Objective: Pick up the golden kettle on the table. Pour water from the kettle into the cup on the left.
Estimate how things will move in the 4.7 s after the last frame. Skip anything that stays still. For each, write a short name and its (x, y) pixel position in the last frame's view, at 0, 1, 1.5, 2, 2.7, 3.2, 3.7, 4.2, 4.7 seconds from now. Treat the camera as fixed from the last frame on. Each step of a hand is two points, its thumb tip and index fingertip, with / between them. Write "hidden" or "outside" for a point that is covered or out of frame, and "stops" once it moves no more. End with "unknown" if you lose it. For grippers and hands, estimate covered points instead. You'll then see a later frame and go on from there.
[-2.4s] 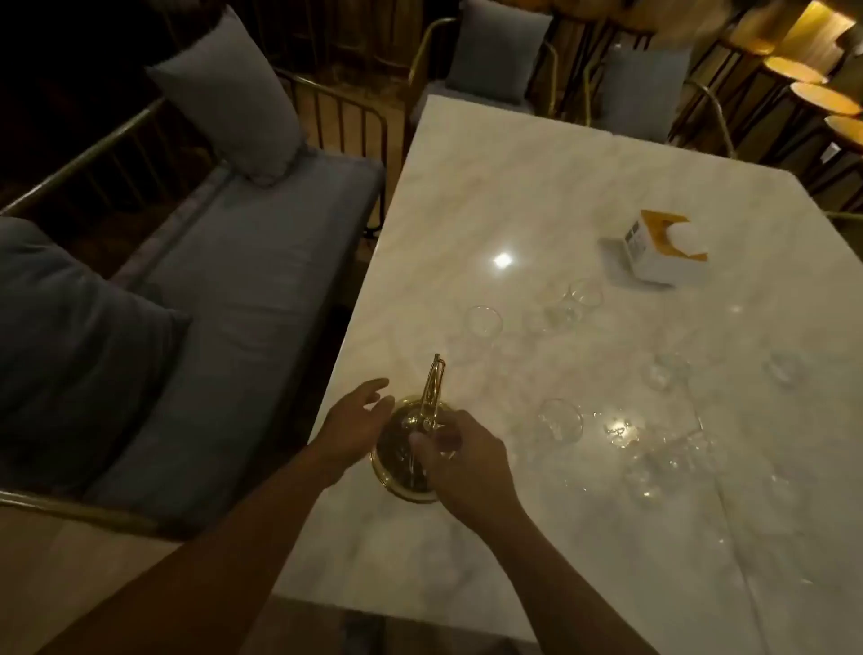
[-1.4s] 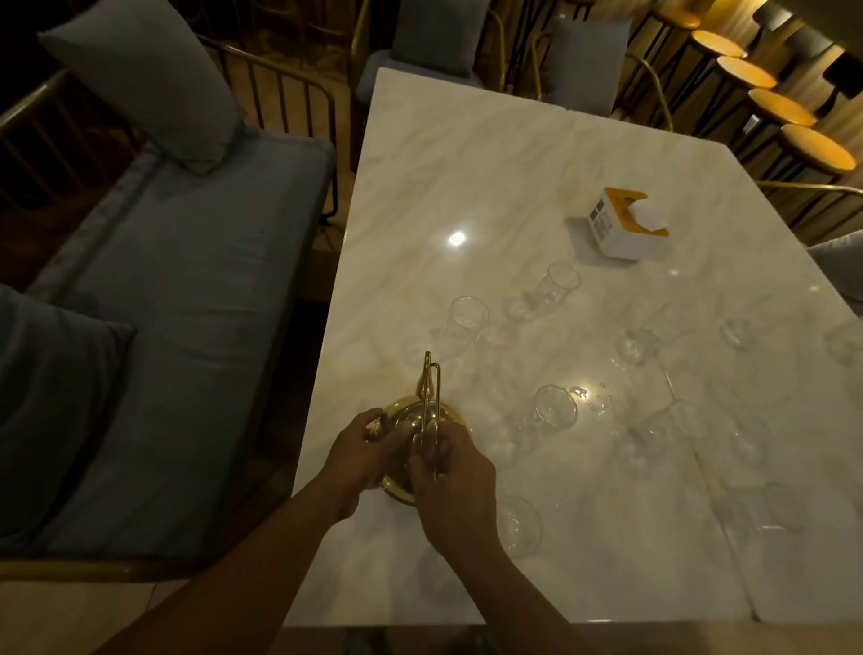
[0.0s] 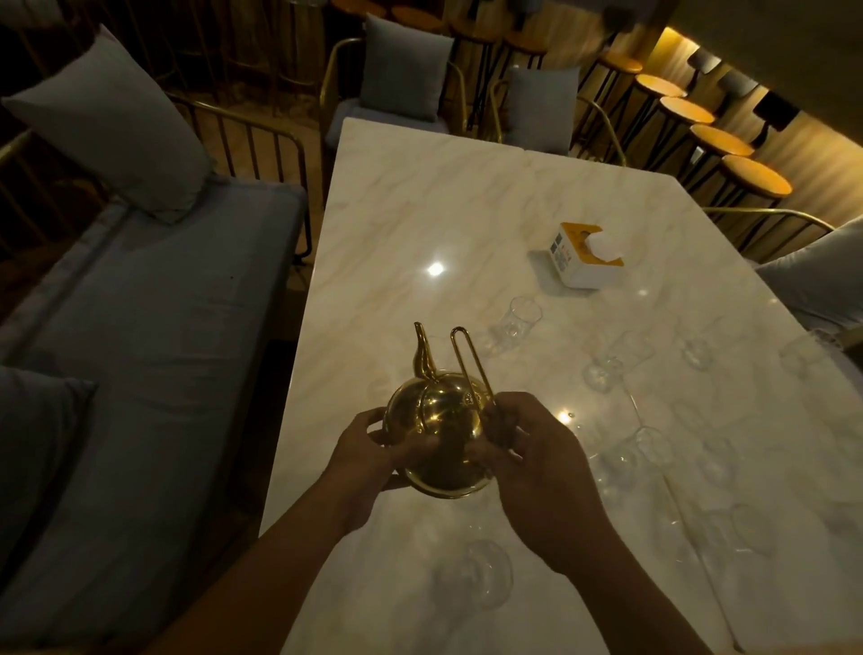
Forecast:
golden kettle: (442, 429) (636, 513) (642, 541) (646, 553) (645, 552) (644, 551) (647, 552) (649, 557) (646, 546)
left hand: (433, 449)/(399, 409) (642, 549)/(571, 479) (659, 573)/(583, 510) (655, 579)/(582, 523) (635, 552)/(570, 514) (624, 550)/(568, 513) (629, 553)/(572, 515) (633, 556)/(571, 513) (631, 546)/(569, 498)
right hand: (475, 445)/(477, 408) (694, 534)/(700, 502) (691, 542)/(690, 516) (690, 541)/(685, 519) (683, 528)/(665, 497) (684, 521)/(667, 491) (683, 521)/(664, 488) (692, 528)/(679, 501) (697, 540)/(694, 516)

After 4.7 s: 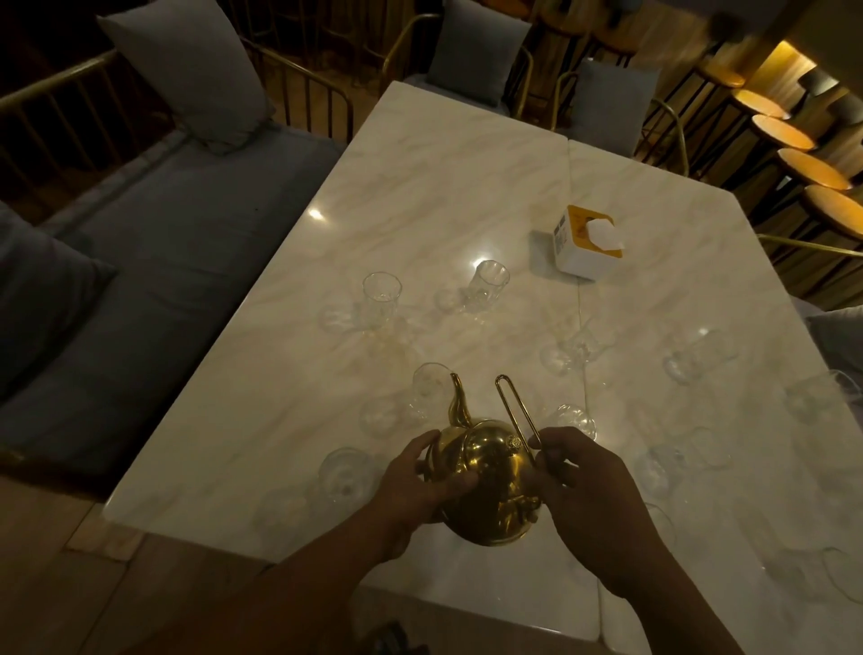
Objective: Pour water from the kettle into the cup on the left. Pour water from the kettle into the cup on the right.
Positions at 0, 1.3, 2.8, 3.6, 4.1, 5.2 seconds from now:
golden kettle: (485, 477) (377, 319) (369, 328) (370, 327) (369, 326) (395, 322)
left hand: (476, 478)/(446, 431) (367, 313)/(370, 304) (360, 319)/(368, 321) (362, 315)/(369, 317) (359, 314)/(368, 317) (390, 326)/(375, 294)
right hand: (525, 475)/(523, 448) (402, 283)/(409, 261) (393, 263)/(403, 254) (393, 261)/(404, 252) (392, 263)/(404, 251) (420, 291)/(433, 275)

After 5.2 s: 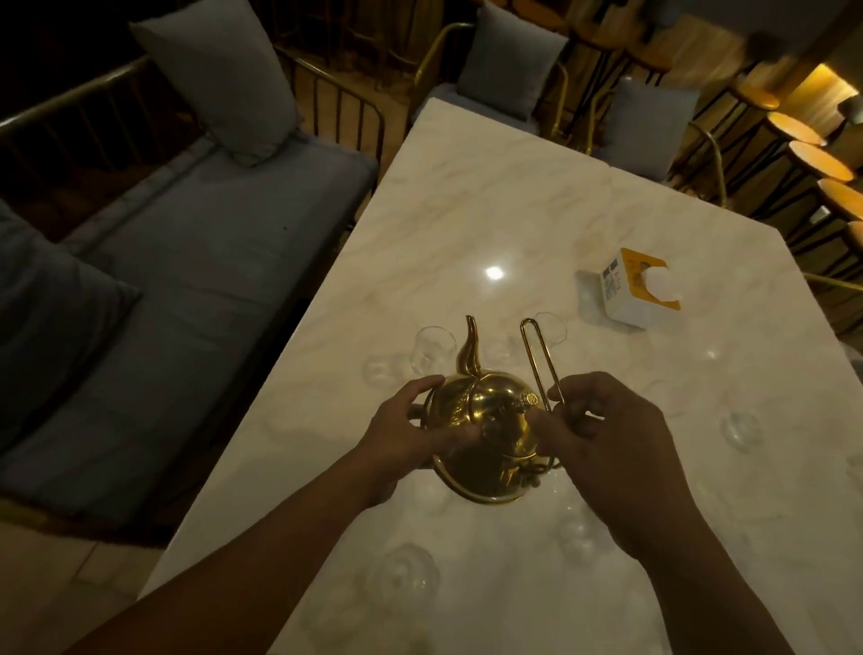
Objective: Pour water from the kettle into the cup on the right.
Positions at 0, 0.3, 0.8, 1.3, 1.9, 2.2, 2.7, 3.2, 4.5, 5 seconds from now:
golden kettle: (485, 431) (552, 495) (610, 648) outside outside outside outside outside outside outside
left hand: (476, 430)/(447, 375) (524, 483)/(467, 421) (593, 650)/(493, 562) outside/(499, 606) outside/(504, 624) outside/(507, 630) outside/(520, 635) outside/(519, 627) outside/(516, 625) outside/(499, 612)
right hand: (529, 411)/(545, 394) (622, 470)/(632, 448) (679, 619)/(681, 607) outside/(636, 645) outside/(592, 614) (607, 654)/(582, 603) (595, 646)/(572, 593) (596, 642)/(572, 590) (593, 641)/(569, 588) outside/(607, 615)

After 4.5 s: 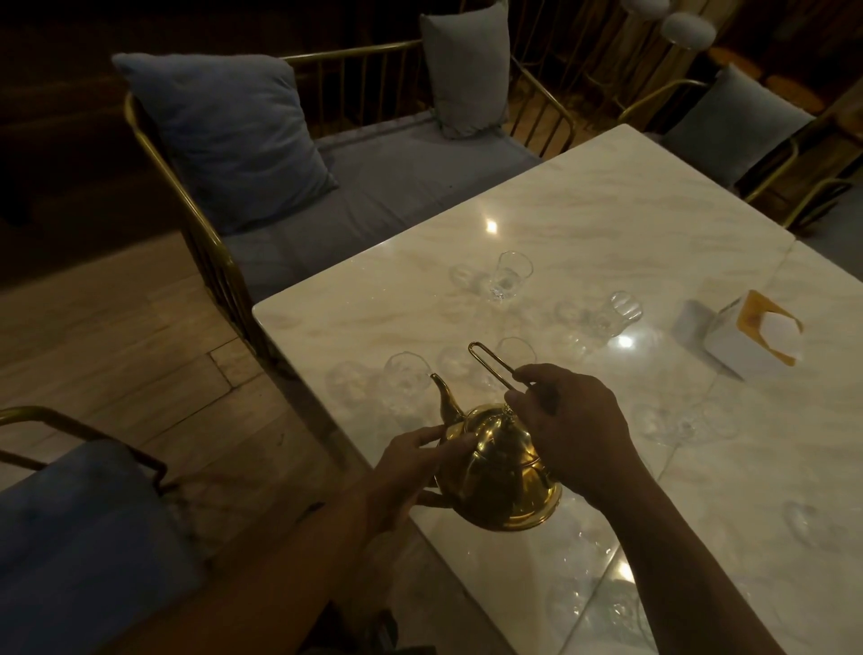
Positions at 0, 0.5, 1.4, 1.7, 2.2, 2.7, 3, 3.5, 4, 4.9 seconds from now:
golden kettle: (496, 463) (491, 459) (678, 398) (707, 368) (676, 350) (657, 350) stops
left hand: (471, 440)/(465, 431) (477, 447)/(457, 412) (655, 371)/(621, 336) (690, 348)/(671, 326) (676, 335)/(665, 324) (656, 326)/(642, 335) (651, 326)/(643, 339) stops
right hand: (508, 389)/(512, 364) (525, 427)/(532, 405) (770, 345)/(779, 329) (792, 319)/(805, 307) (726, 310)/(742, 303) (699, 296)/(712, 295) (697, 291)/(713, 290) stops

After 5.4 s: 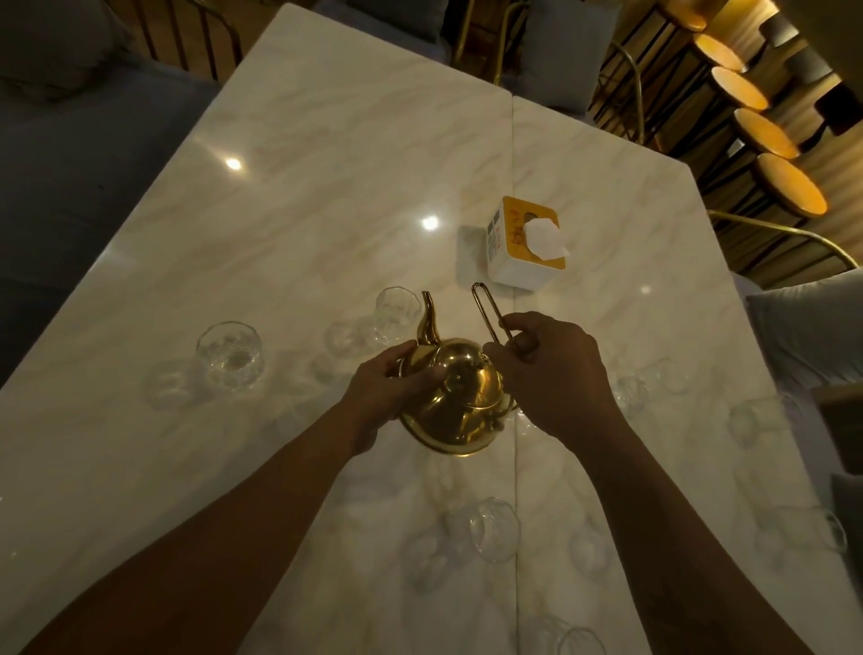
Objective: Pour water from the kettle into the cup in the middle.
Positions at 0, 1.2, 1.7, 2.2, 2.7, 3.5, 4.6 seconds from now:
golden kettle: (453, 393) outside outside outside outside outside outside
left hand: (446, 368)/(429, 342) outside/(651, 636) outside outside outside outside outside
right hand: (487, 340)/(501, 314) outside outside outside outside outside outside

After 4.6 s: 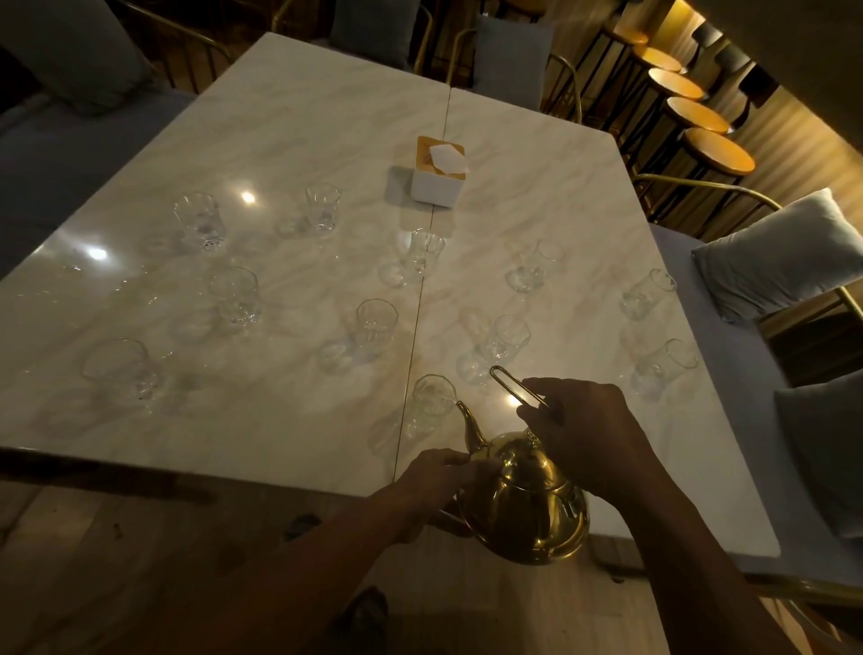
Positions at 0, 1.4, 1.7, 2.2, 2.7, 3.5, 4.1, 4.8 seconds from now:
golden kettle: (523, 494) (492, 396) (466, 370) (447, 362) (444, 355) (451, 357) (458, 360) (457, 362)
left hand: (495, 463)/(485, 469) (475, 384)/(453, 359) (448, 361)/(430, 343) (429, 349)/(416, 347) (419, 335)/(415, 347) (424, 337)/(423, 353) (428, 341)/(427, 359) (431, 340)/(426, 353)
right hand: (518, 402)/(515, 380) (524, 348)/(527, 315) (488, 317)/(488, 284) (450, 286)/(453, 259) (432, 265)/(437, 243) (435, 263)/(441, 242) (438, 264)/(444, 245) (447, 269)/(453, 247)

